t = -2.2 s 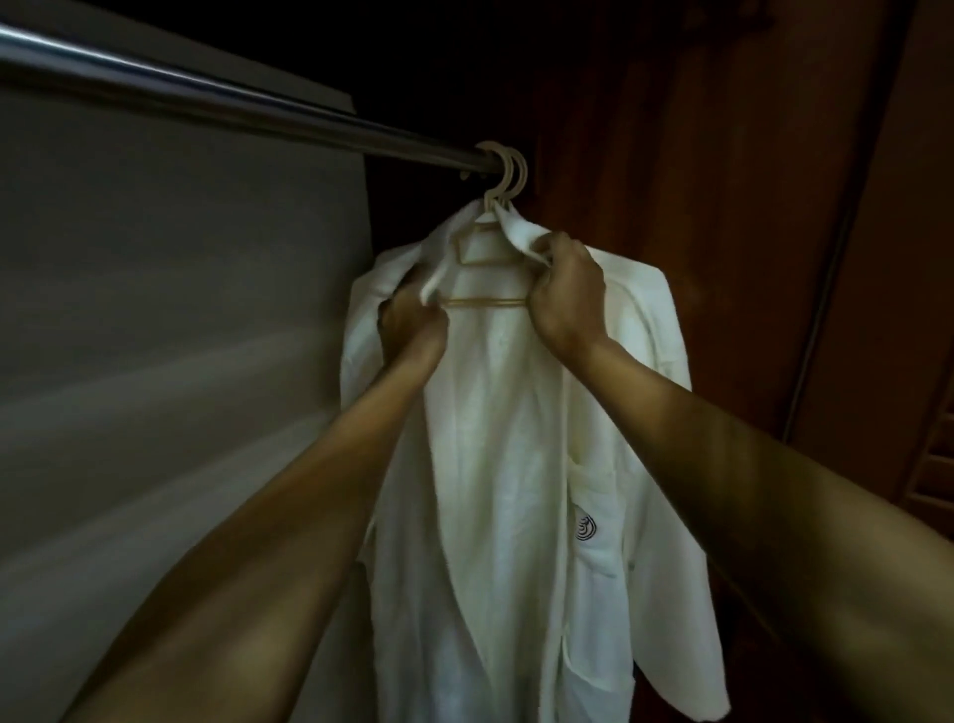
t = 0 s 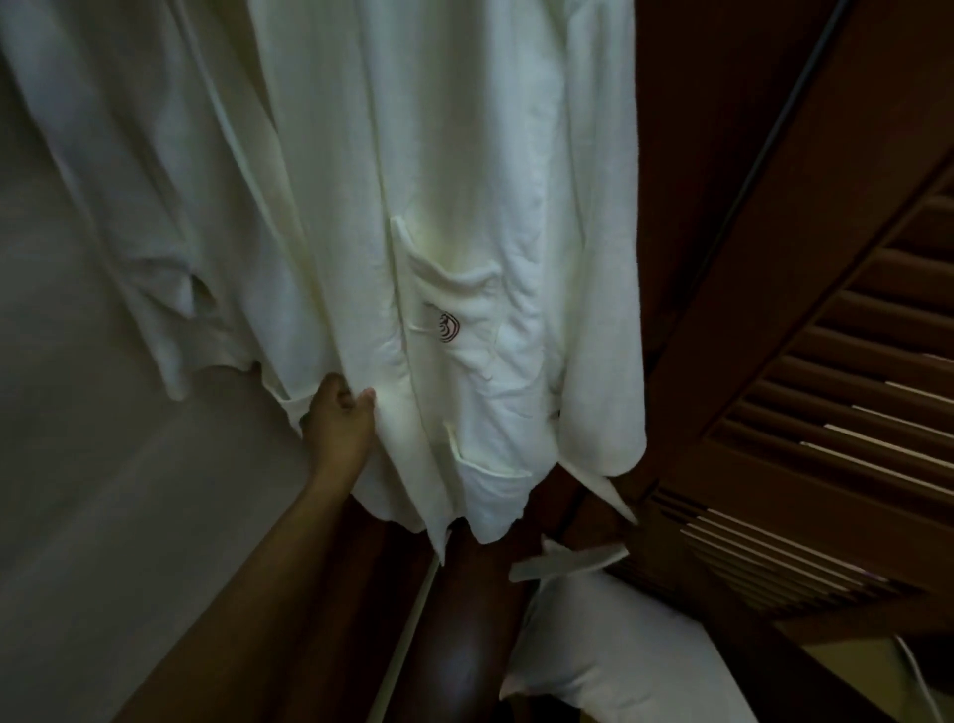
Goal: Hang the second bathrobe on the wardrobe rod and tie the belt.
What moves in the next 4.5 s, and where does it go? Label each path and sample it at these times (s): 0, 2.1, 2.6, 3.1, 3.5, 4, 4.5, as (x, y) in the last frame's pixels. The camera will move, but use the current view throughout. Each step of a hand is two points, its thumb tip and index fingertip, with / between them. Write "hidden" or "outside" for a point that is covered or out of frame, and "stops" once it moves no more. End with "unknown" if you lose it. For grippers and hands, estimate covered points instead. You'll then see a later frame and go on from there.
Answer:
white bathrobe with pocket logo: (410, 253) (383, 309) stops
white bathrobe belt: (599, 489) hidden (581, 510) (577, 514) (519, 583) (461, 604) (429, 648)

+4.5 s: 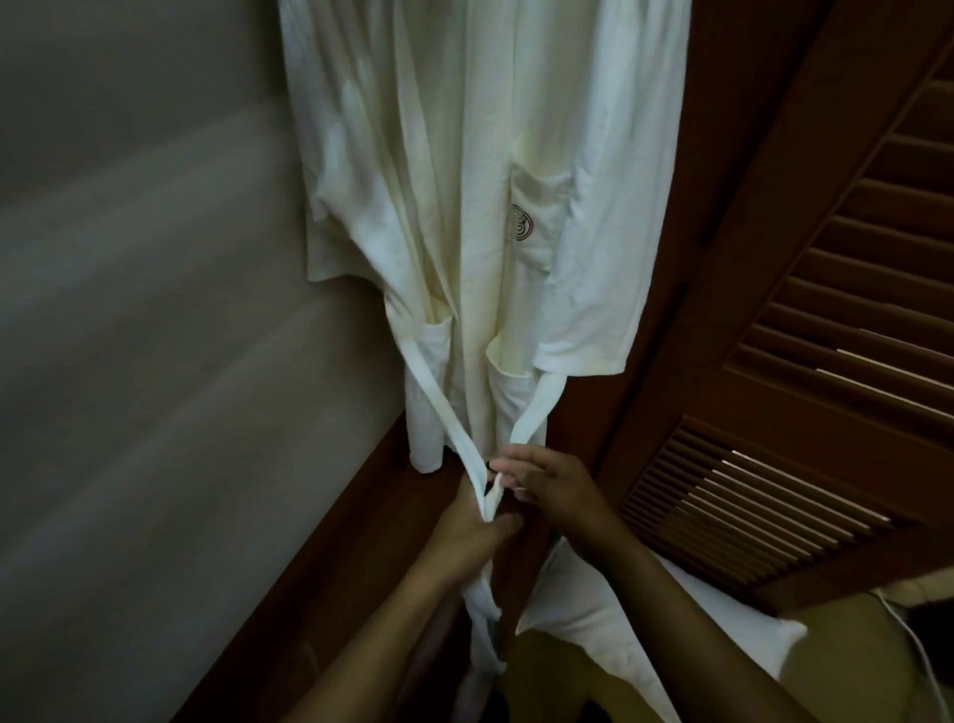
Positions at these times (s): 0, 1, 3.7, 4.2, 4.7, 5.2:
white bathrobe with pocket logo: (480, 224) (480, 224) (468, 209) (485, 215) (463, 210) (443, 213)
white bathrobe belt: (489, 492) (521, 430) (329, 380) (433, 369) (368, 351) (369, 388)
left hand: (514, 510)/(498, 479) (404, 317)/(423, 329) (276, 315)/(285, 308) (445, 344)/(451, 348) (376, 348)/(377, 351) (362, 418)/(368, 405)
right hand: (508, 474)/(502, 459) (541, 441)/(527, 426) (641, 310)/(635, 295) (607, 327)/(612, 325) (500, 354)/(529, 360) (326, 288)/(355, 289)

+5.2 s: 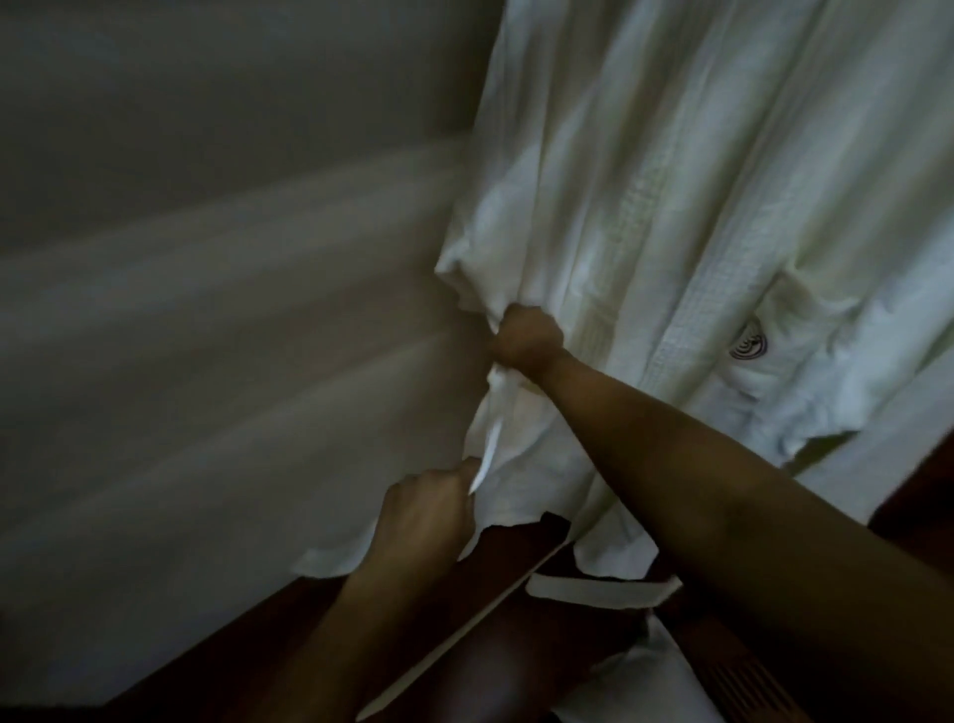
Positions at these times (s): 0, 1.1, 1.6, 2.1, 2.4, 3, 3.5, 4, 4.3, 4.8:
white bathrobe with pocket logo: (641, 283) (659, 292) (658, 291) (660, 296) (668, 295) (672, 318) stops
white bathrobe belt: (487, 455) (467, 450) (507, 426) (482, 346) (486, 365) (434, 382) (444, 516) (534, 630) (624, 650) (644, 638)
left hand: (469, 487)/(480, 472) (497, 454)/(488, 462) (509, 326)/(516, 321) (492, 346)/(485, 356) (517, 365)/(499, 376) (432, 387)/(429, 401) (444, 564)/(445, 573) (543, 692)/(550, 697) (626, 672)/(628, 663) (667, 720)/(646, 647)

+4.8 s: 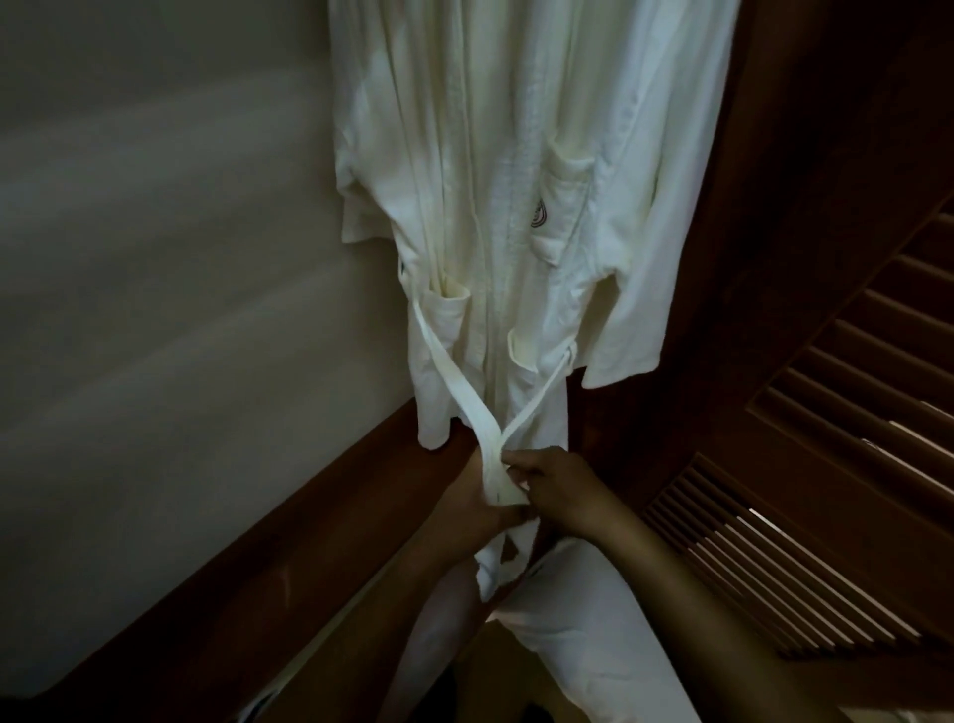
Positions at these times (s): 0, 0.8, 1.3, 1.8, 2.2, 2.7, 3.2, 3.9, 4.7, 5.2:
white bathrobe belt: (496, 455) (464, 397) (479, 355) (448, 363) (444, 364) (419, 364) (457, 367) (442, 394) (439, 389) (457, 368)
left hand: (518, 508)/(504, 467) (440, 490)/(433, 469) (373, 457)/(379, 456) (432, 376)/(443, 380) (464, 356)/(455, 373) (412, 354)/(422, 381) (457, 365)/(472, 374) (445, 401)/(456, 407) (452, 417)/(461, 390) (440, 372)/(436, 389)
right hand: (532, 476)/(500, 465) (469, 402)/(470, 412) (550, 381)/(539, 383) (500, 434)/(495, 443) (473, 468)/(469, 471) (491, 403)/(484, 407) (488, 445)/(486, 452) (475, 360)/(471, 369) (498, 390)/(497, 373) (609, 383)/(609, 374)

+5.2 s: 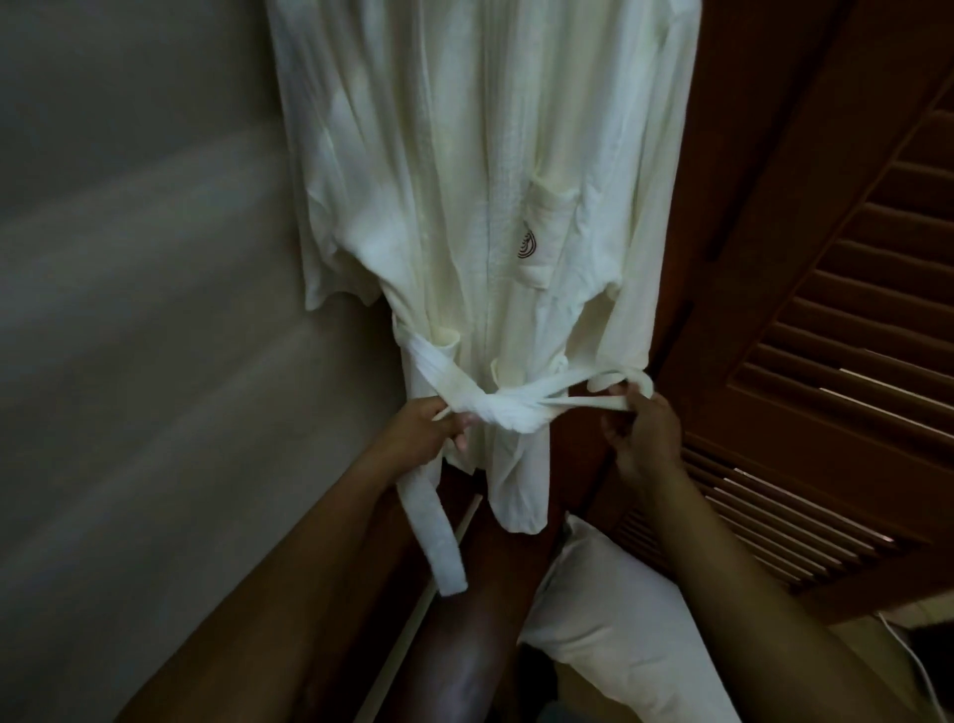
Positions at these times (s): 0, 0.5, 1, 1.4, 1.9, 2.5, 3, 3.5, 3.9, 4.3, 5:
white bathrobe with pocket logo: (480, 246) (480, 246) (480, 246) (480, 246) (480, 246) (468, 234) (475, 229) (476, 164) (476, 167) (482, 157) (483, 151)
white bathrobe belt: (499, 407) (488, 385) (471, 360) (468, 302) (460, 326) (464, 337) (473, 351) (478, 313) stops
left hand: (470, 413)/(469, 431) (442, 396)/(454, 391) (442, 373)/(440, 364) (423, 321)/(428, 322) (348, 324)/(350, 326) (425, 328)/(419, 311) (423, 333)/(406, 317) (412, 150)/(394, 145) outside outside outside
right hand: (628, 389)/(625, 381) (537, 448)/(555, 460) (503, 378)/(511, 371) (544, 298)/(542, 291) (592, 356)/(579, 357) (505, 320)/(533, 320) (536, 324)/(555, 315) (514, 194)/(512, 182) outside outside outside

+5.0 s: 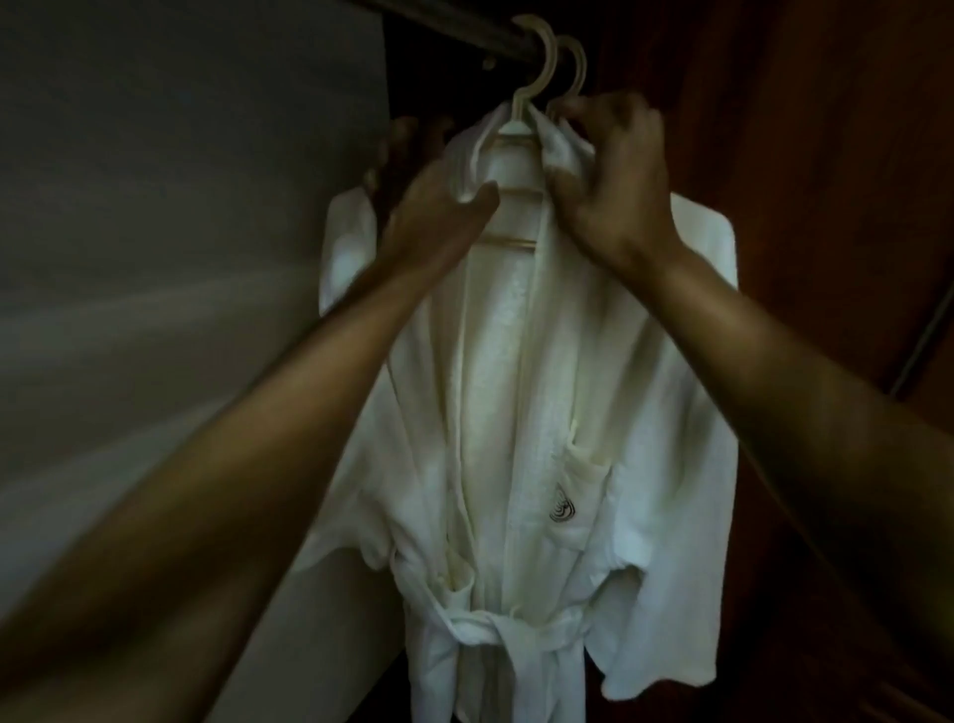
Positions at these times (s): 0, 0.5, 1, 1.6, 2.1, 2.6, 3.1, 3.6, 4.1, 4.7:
white bathrobe with pocket logo: (514, 447) (511, 437) (499, 458) (484, 481) (484, 481) (484, 481) (506, 448) (506, 443) (508, 445) (515, 442)
white bathrobe belt: (504, 629) (504, 629) (504, 629) (474, 623) (469, 595) (482, 606) (482, 606) (482, 606) (482, 606) (492, 590)
left hand: (493, 178)/(453, 135) (454, 455)/(449, 446) (438, 547)/(445, 543) (465, 610)/(456, 599) (400, 590)/(399, 593) (444, 459)/(425, 435) (456, 238)/(424, 204) (450, 215)/(420, 151) (463, 314)/(439, 274) (452, 582)/(441, 568)
right hand: (552, 155)/(563, 121) (546, 439)/(560, 455) (559, 526)/(539, 484) (499, 626)/(501, 627) (561, 636)/(543, 608) (516, 526)/(516, 500) (532, 213)/(578, 159) (569, 149)/(563, 143) (554, 275)/(553, 255) (531, 637)/(543, 601)

